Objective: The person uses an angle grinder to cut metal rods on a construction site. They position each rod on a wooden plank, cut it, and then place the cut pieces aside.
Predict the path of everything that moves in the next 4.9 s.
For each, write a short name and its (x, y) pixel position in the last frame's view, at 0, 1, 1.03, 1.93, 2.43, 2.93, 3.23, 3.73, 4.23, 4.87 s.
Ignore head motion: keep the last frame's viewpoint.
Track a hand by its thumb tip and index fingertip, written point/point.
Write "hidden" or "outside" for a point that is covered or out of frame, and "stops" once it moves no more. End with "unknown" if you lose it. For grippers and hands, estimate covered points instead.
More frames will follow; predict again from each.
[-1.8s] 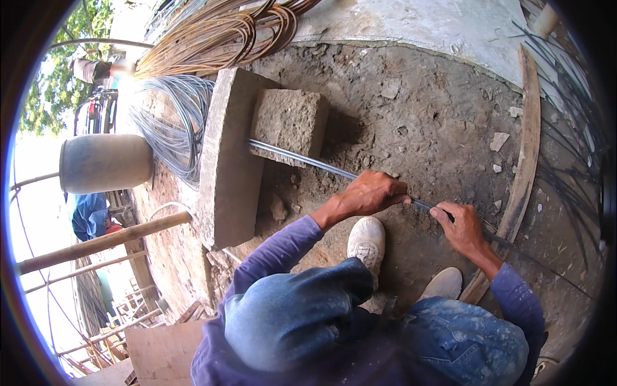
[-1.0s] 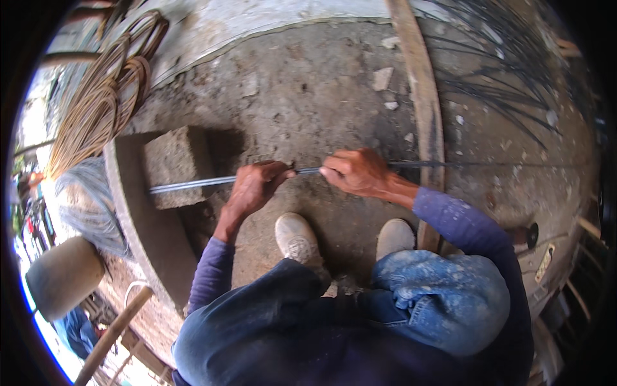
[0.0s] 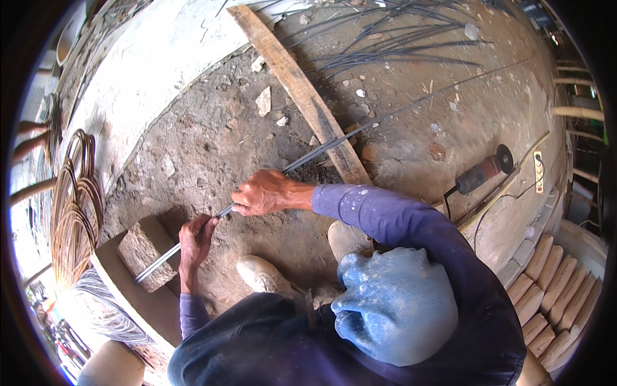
bunch of thin steel rods: (241, 201) (261, 181) (260, 182) (252, 192) (249, 198) (223, 219) (217, 220) stops
left hand: (218, 219)/(212, 222) (233, 192)/(234, 182) (234, 193)/(234, 182) (252, 194)/(238, 203) (258, 196)/(245, 199) (267, 191)/(256, 190) stops
right hand: (237, 211)/(246, 198) (241, 211)/(243, 198) (241, 210)/(242, 198) (476, 163)/(485, 173) (467, 159)/(466, 167) (428, 131)/(433, 127) (386, 124)/(393, 116) (369, 120)/(377, 109) (377, 118)/(384, 108) (413, 116)/(421, 106)

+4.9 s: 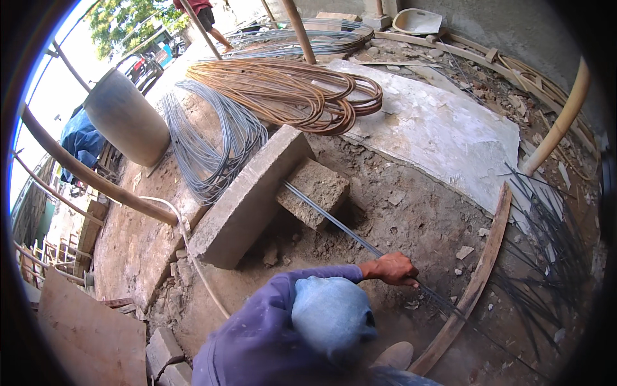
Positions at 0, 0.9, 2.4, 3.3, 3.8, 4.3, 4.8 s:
red angle grinder: hidden (501, 340) (486, 300) (482, 292) (488, 303) (497, 324) (510, 353)
left hand: (415, 287)/(407, 277) (392, 290)/(393, 279) (465, 306)/(467, 297) (461, 286)/(464, 290) (472, 319)/(470, 300) (466, 327)/(475, 300) (424, 299)/(421, 299)
right hand: (492, 344)/(498, 344) (466, 354)/(473, 343) (435, 311)/(467, 313) (440, 311)/(468, 307) (449, 316)/(474, 315) (479, 327)/(493, 326) (489, 362)/(491, 357)

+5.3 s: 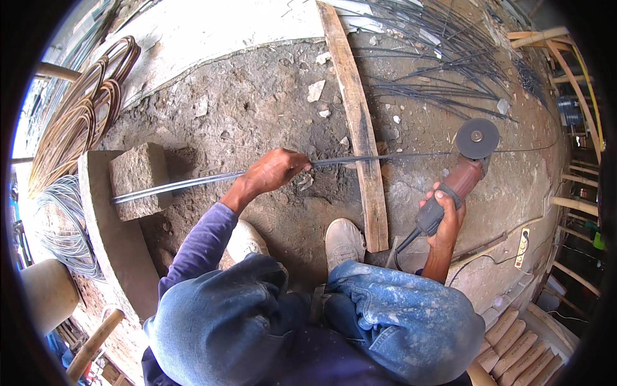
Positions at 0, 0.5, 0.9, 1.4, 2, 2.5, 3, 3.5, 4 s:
bunch of thin steel rods: (248, 173) (247, 171) (253, 170) (250, 170) (250, 160) stops
red angle grinder: (462, 179) (434, 184) (414, 195) (408, 179) (403, 175) stops
left hand: (307, 167)/(307, 165) (304, 164)/(302, 158) (304, 164)/(301, 160) (301, 164)/(301, 157) (296, 153)/(299, 145) (297, 153)/(300, 145) (299, 154)/(299, 146) stops
right hand: (441, 192)/(440, 184) (416, 208)/(421, 193) (397, 223)/(406, 204) (393, 205)/(401, 185) (390, 198)/(398, 183) stops

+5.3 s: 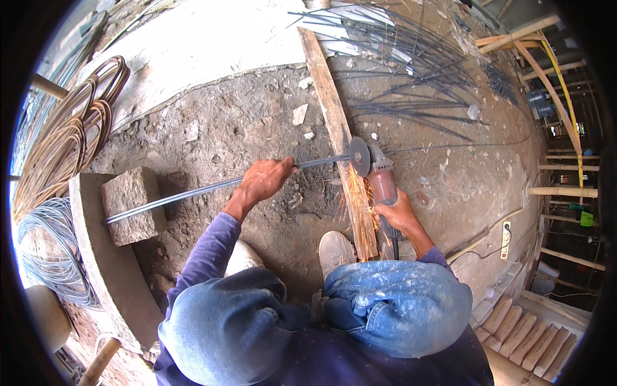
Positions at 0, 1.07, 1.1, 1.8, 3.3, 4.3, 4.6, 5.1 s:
left hand: (295, 171)/(285, 168) (296, 171)/(283, 171) (296, 171)/(283, 171) (296, 166)/(286, 168) (290, 155)/(275, 159) stops

